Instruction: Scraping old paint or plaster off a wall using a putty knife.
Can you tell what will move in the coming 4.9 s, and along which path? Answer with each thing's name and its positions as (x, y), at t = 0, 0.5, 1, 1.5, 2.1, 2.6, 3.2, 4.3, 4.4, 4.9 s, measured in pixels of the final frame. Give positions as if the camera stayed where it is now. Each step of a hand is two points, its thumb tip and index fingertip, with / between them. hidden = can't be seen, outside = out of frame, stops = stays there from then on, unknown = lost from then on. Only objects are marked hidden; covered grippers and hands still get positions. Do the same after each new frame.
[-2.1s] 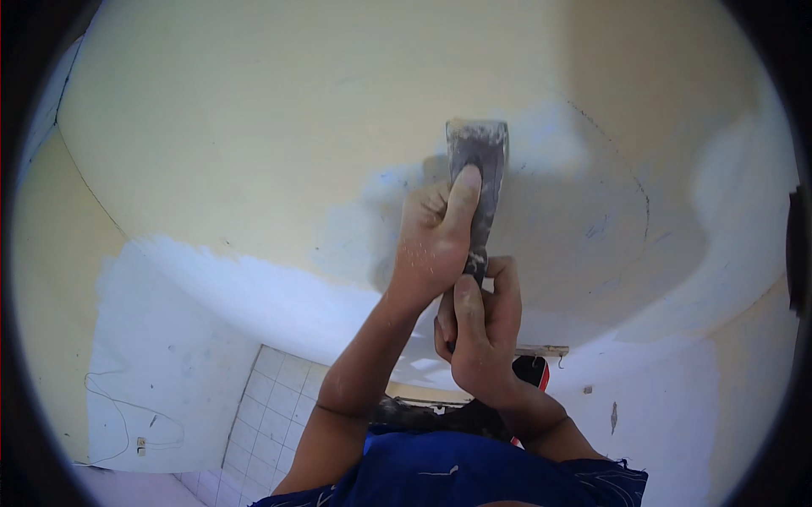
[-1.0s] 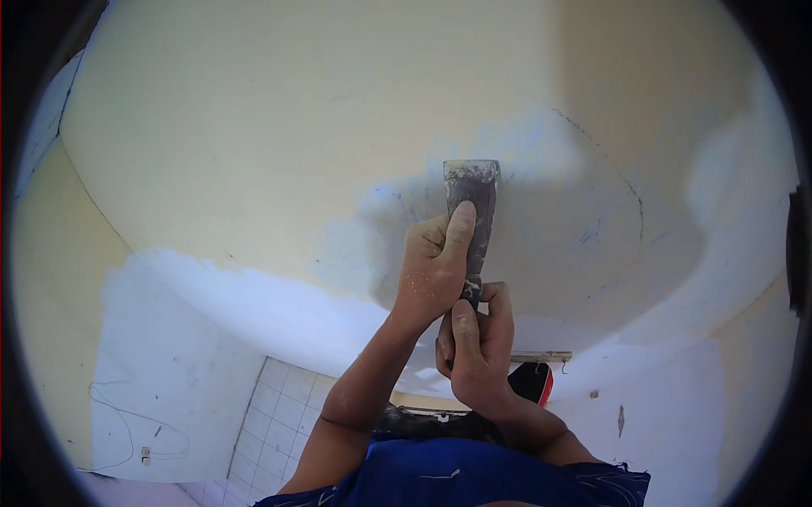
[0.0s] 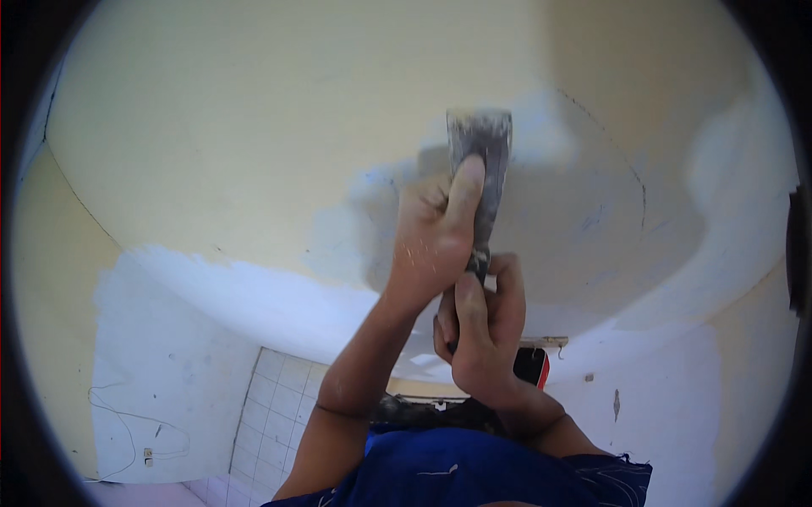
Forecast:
metal putty knife with black handle: (483, 218) (493, 212) (500, 211) (496, 223) (484, 251) (479, 242) (485, 218) (497, 219) (491, 243) (486, 242)
left hand: (474, 163)/(478, 221) (482, 149)/(485, 210) (488, 156)/(489, 211) (486, 167)/(483, 225) (473, 203)/(478, 253) (465, 193)/(464, 245) (470, 169)/(473, 222) (480, 163)/(484, 217) (479, 194)/(479, 242) (473, 191)/(474, 240)
right hand: (468, 275)/(467, 272) (477, 273)/(475, 269) (485, 271)/(483, 273) (478, 275)/(481, 279) (467, 301)/(473, 304) (464, 293)/(467, 295) (471, 277)/(474, 279) (485, 276)/(484, 279) (478, 293)/(480, 295) (477, 289)/(479, 293)

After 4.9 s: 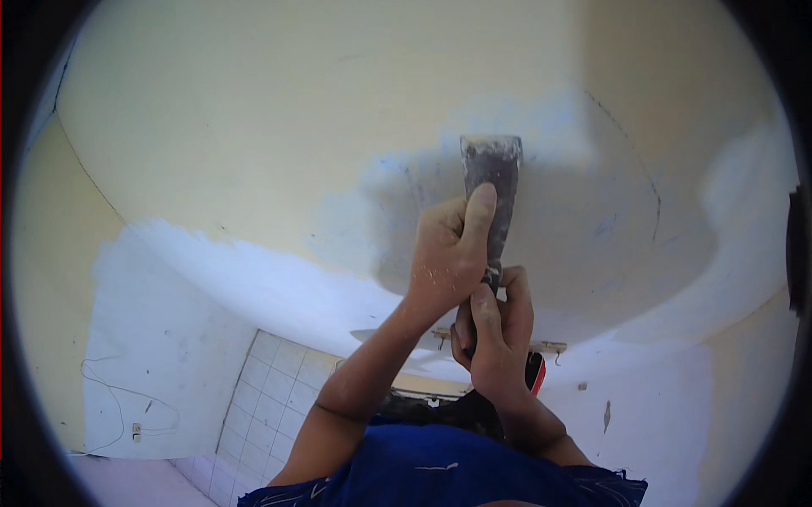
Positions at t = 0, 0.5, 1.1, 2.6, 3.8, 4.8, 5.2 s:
metal putty knife with black handle: (497, 236) (494, 230) (506, 197) (506, 215) (515, 224) (508, 212) (498, 229)
left hand: (488, 183)/(485, 233) (484, 181)/(477, 234) (491, 138)/(492, 201) (498, 159)/(491, 215) (510, 166)/(498, 220) (495, 158)/(489, 217) (488, 172)/(480, 227)
right hand: (484, 283)/(486, 288) (483, 276)/(481, 281) (497, 253)/(490, 260) (489, 265)/(482, 269) (500, 272)/(490, 277) (487, 267)/(486, 271) (481, 275)/(479, 280)

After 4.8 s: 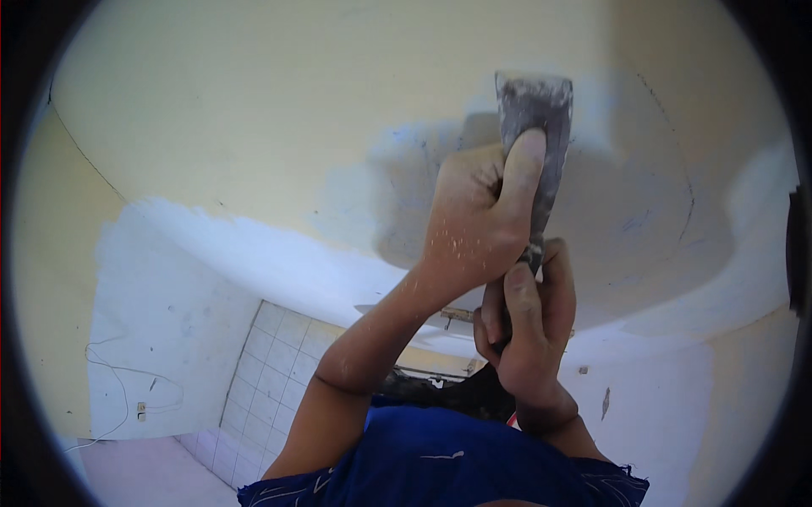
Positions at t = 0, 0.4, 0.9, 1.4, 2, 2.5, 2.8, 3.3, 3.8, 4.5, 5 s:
metal putty knife with black handle: (540, 205) (527, 222) (536, 217) (538, 214) (535, 219) (521, 232) (517, 221) (525, 216) (526, 224) (529, 234) (524, 233)
left hand: (531, 143)/(518, 209) (521, 158)/(507, 218) (527, 151)/(512, 211) (527, 154)/(517, 213) (531, 154)/(517, 215) (513, 168)/(501, 226) (514, 160)/(499, 223) (518, 159)/(503, 220) (522, 166)/(503, 223) stops
right hand: (514, 265)/(510, 268) (505, 273)/(502, 277) (519, 269)/(513, 276) (520, 265)/(503, 271) (515, 271)/(498, 274) (498, 277)/(488, 285) (493, 278)/(482, 283) (501, 272)/(496, 281) (499, 272)/(494, 278) (506, 281)/(495, 286) (496, 278)/(490, 284)

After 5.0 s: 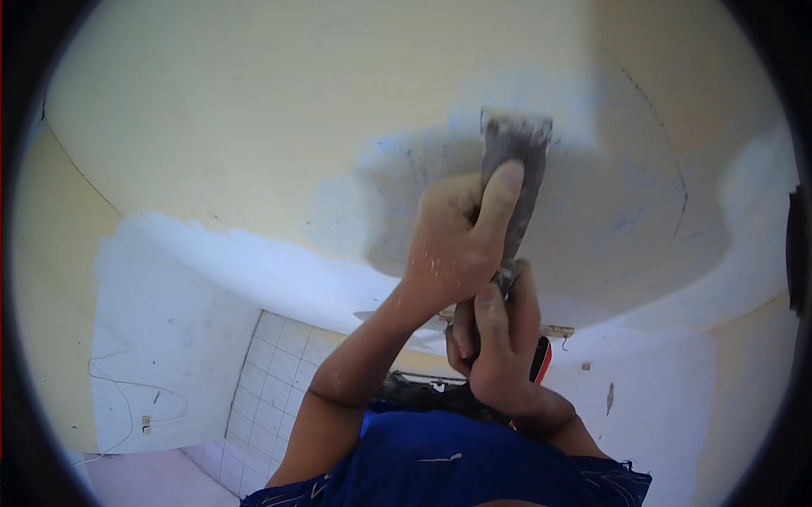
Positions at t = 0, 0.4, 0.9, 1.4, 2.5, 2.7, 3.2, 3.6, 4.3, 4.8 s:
metal putty knife with black handle: (515, 234) (505, 251) (510, 249) (507, 245) (507, 279) (525, 285) (538, 293) (538, 293) (585, 295) (595, 311)
left hand: (509, 170)/(497, 230) (498, 200)/(483, 247) (505, 189)/(493, 243) (501, 188)/(488, 242) (495, 252)/(463, 278) (544, 144)/(546, 103) (547, 68)/(584, 2) (516, 158)/(523, 84) (589, 196)/(594, 117) (545, 299)/(566, 256)
right hand: (488, 281)/(482, 288) (482, 291)/(482, 298) (487, 291)/(483, 297) (482, 287)/(479, 294) (496, 313)/(498, 325) (519, 319)/(520, 333) (533, 323)/(529, 336) (531, 323)/(529, 336) (582, 323)/(549, 323) (592, 342)/(564, 329)

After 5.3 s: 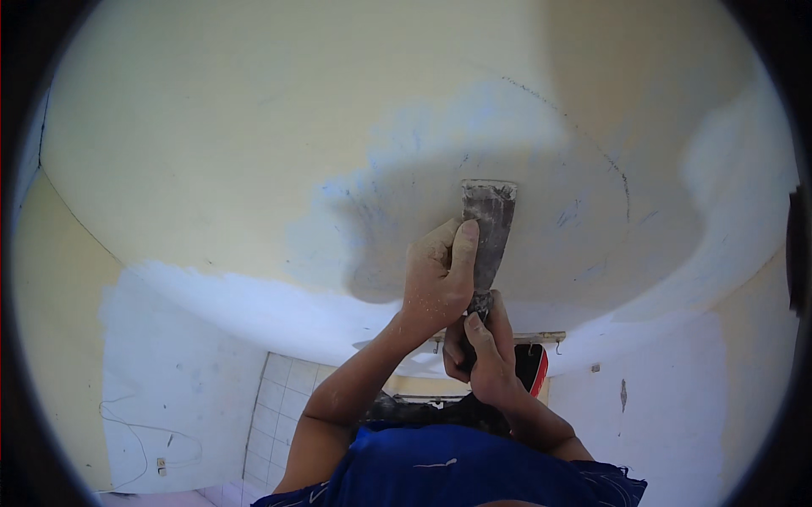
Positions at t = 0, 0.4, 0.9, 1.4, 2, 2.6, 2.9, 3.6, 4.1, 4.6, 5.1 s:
metal putty knife with black handle: (483, 271) (481, 254) (479, 238) (482, 252) (464, 238) (462, 235) (465, 215) (469, 227) (479, 214) (478, 203) (481, 196)
left hand: (471, 221)/(472, 252) (460, 190)/(472, 232) (461, 170)/(475, 216) (465, 190)/(484, 231) (442, 167)/(468, 213) (449, 160)/(473, 203) (449, 138)/(460, 192) (453, 150)/(472, 195) (464, 129)/(484, 182) (460, 116)/(481, 174) (461, 118)/(480, 171)
right hand: (470, 314)/(468, 317) (467, 301)/(458, 301) (465, 291)/(453, 287) (465, 303)/(455, 301) (447, 288)/(438, 289) (445, 283)/(440, 289) (444, 270)/(438, 278) (454, 275)/(437, 278) (465, 266)/(446, 270) (456, 260)/(449, 265) (457, 253)/(450, 265)

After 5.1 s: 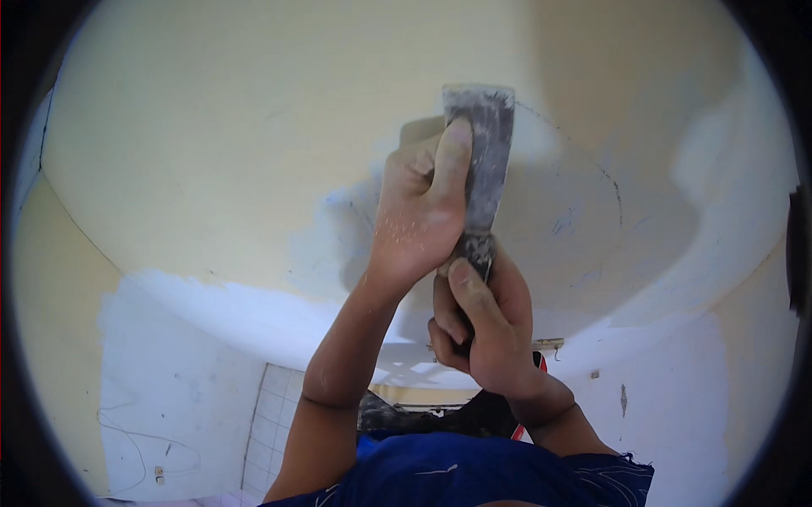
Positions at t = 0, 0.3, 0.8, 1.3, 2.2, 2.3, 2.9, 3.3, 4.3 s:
metal putty knife with black handle: (481, 208) (468, 246) (458, 240) (451, 233) (438, 237) (439, 208) (452, 242) (455, 219) (451, 233)
left hand: (462, 134)/(480, 184) (450, 177)/(467, 220) (435, 167)/(460, 211) (422, 163)/(439, 212) (410, 171)/(439, 210) (410, 138)/(440, 184) (429, 170)/(443, 219) (433, 144)/(452, 196) (428, 162)/(436, 214)
right hand: (458, 262)/(452, 273) (449, 287)/(443, 296) (448, 282)/(429, 285) (437, 274)/(425, 278) (422, 285)/(414, 283) (420, 270)/(414, 267) (431, 281)/(422, 282) (431, 273)/(418, 270) (429, 279)/(422, 283)

